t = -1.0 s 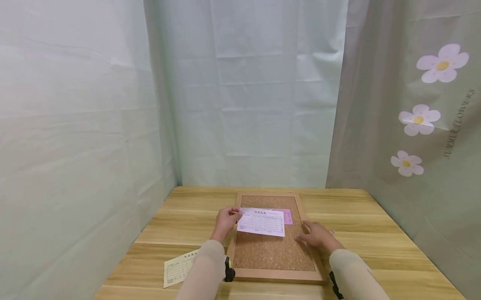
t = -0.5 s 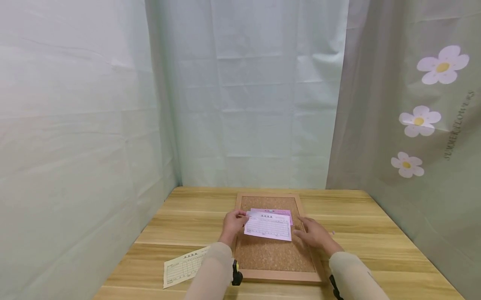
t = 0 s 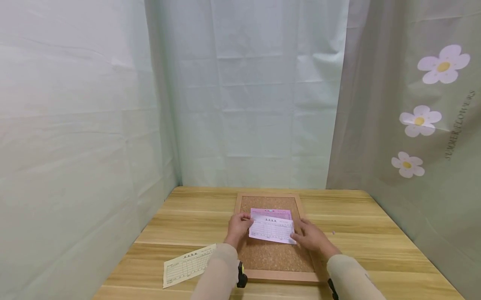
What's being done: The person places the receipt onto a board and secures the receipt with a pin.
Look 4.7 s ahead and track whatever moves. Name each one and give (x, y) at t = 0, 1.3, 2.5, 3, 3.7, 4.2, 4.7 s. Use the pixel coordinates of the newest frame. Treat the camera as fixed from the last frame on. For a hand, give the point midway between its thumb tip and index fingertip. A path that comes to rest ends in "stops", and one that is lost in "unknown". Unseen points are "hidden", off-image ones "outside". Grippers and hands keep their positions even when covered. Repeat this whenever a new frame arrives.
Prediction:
left hand: (244, 221) (243, 223) (246, 230) stops

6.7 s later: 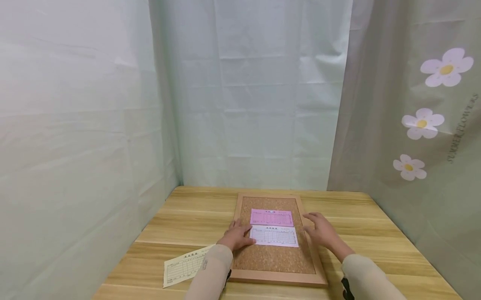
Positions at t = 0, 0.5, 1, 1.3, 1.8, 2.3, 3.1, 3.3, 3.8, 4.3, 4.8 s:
right hand: (296, 222) (302, 217) (308, 213) (313, 211) (319, 215) (324, 219) (330, 221) (331, 222) (331, 224) (329, 228) (328, 233)

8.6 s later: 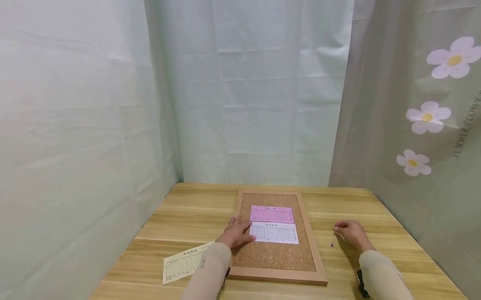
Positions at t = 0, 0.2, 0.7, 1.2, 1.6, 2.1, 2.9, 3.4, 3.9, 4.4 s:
white push pin: (334, 229) (333, 228) (331, 224) (328, 221) (325, 220) (321, 219) (312, 218) (306, 217) (299, 215) (294, 216)
right hand: (329, 229) (328, 227) (325, 225) (322, 223) (320, 222) (315, 220) (306, 218) (300, 217) (293, 216) (287, 217)

